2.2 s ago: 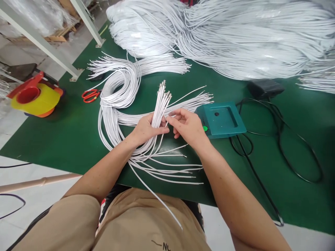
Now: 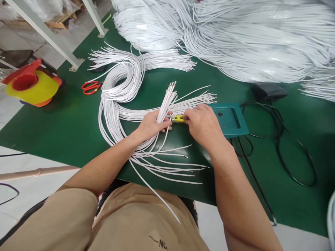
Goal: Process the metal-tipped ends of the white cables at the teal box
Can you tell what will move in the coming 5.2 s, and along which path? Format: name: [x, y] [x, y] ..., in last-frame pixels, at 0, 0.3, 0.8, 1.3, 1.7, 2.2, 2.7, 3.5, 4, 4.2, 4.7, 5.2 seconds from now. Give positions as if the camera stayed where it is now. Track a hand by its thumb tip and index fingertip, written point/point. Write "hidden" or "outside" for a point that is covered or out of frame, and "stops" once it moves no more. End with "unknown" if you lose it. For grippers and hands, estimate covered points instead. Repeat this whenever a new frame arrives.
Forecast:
left hand: [173, 123]/[172, 115] [172, 125]/[173, 118] [169, 121]/[168, 111] [167, 125]/[169, 113] [168, 124]/[167, 119] [171, 124]/[164, 119] [172, 124]/[164, 119] [172, 122]/[168, 112] [173, 124]/[173, 113] stops
right hand: [191, 118]/[186, 121] [191, 115]/[187, 114] [175, 121]/[172, 121] [167, 128]/[172, 136] [168, 117]/[170, 121] [171, 116]/[173, 121] [170, 115]/[173, 119] [173, 110]/[173, 120] [173, 118]/[172, 120] [174, 115]/[174, 120] [172, 118]/[168, 122] [189, 118]/[185, 120]

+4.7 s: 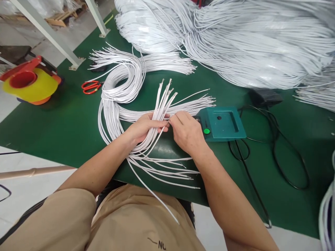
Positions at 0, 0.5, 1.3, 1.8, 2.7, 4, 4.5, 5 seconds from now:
right hand: [172, 121]/[168, 124] [188, 120]/[185, 123] [201, 112]/[202, 104] [153, 149]/[156, 153] [173, 115]/[168, 119] [174, 116]/[171, 121] [188, 120]/[186, 122] [188, 120]/[185, 121]

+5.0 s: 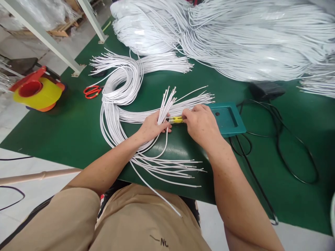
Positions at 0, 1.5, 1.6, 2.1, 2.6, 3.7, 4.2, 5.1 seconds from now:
left hand: [171, 123]/[169, 116] [170, 125]/[163, 119] [170, 124]/[162, 119] [171, 126]/[163, 121] [169, 122]/[170, 111] [169, 124]/[169, 118] stops
right hand: [186, 117]/[183, 119] [168, 116]/[168, 120] [167, 117]/[168, 120] [169, 111]/[172, 122] [168, 116]/[167, 118] [187, 117]/[184, 120] [197, 110]/[201, 97] [173, 110]/[172, 114]

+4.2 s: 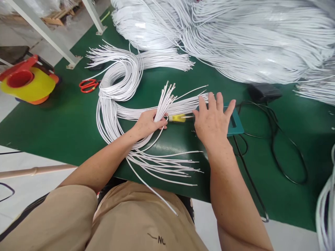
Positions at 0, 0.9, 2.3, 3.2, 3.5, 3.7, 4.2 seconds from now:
left hand: [168, 122]/[168, 116] [167, 121]/[168, 116] [169, 118]/[158, 115] [171, 120]/[167, 108] [171, 119]/[172, 109] [172, 121]/[171, 113] [170, 121]/[169, 112]
right hand: [198, 109]/[202, 96] [173, 108]/[172, 112] [168, 111]/[167, 116] [171, 108]/[172, 119] [169, 111]/[166, 113] [170, 115]/[169, 119] [175, 110]/[170, 114]

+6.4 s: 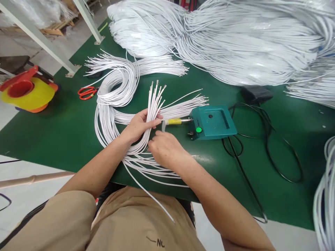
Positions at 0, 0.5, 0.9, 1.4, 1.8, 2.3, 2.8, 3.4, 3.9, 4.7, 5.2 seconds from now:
left hand: [162, 122]/[161, 113] [166, 128]/[164, 122] [164, 119]/[165, 116] [166, 124]/[158, 120] [167, 126]/[159, 122] [166, 125]/[158, 122] [165, 123]/[158, 119] [166, 124]/[165, 117] [165, 124]/[164, 117] [164, 126]/[163, 123] [163, 124]/[161, 120]
right hand: [148, 148]/[152, 150] [170, 112]/[171, 115] [167, 113]/[167, 117] [165, 118]/[169, 122] [162, 111]/[170, 125] [166, 112]/[169, 122] [164, 115]/[166, 120] [169, 119]/[168, 124] [170, 118]/[168, 121] [183, 118]/[179, 121] [187, 112]/[188, 102]

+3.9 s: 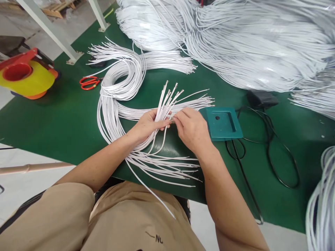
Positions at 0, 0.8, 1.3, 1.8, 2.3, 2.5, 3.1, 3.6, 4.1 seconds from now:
left hand: [173, 122]/[171, 115] [169, 124]/[168, 121] [169, 123]/[167, 118] [168, 117]/[167, 116] [174, 123]/[168, 119] [173, 121]/[165, 116] [175, 124]/[166, 119] [174, 121]/[172, 108] [173, 121]/[172, 113]
right hand: [178, 117]/[175, 120] [189, 118]/[185, 121] [195, 112]/[196, 102] [157, 148]/[159, 152] [177, 112]/[176, 115] [175, 114]/[174, 116] [177, 110]/[180, 123] [174, 114]/[172, 116] [178, 116]/[176, 117]

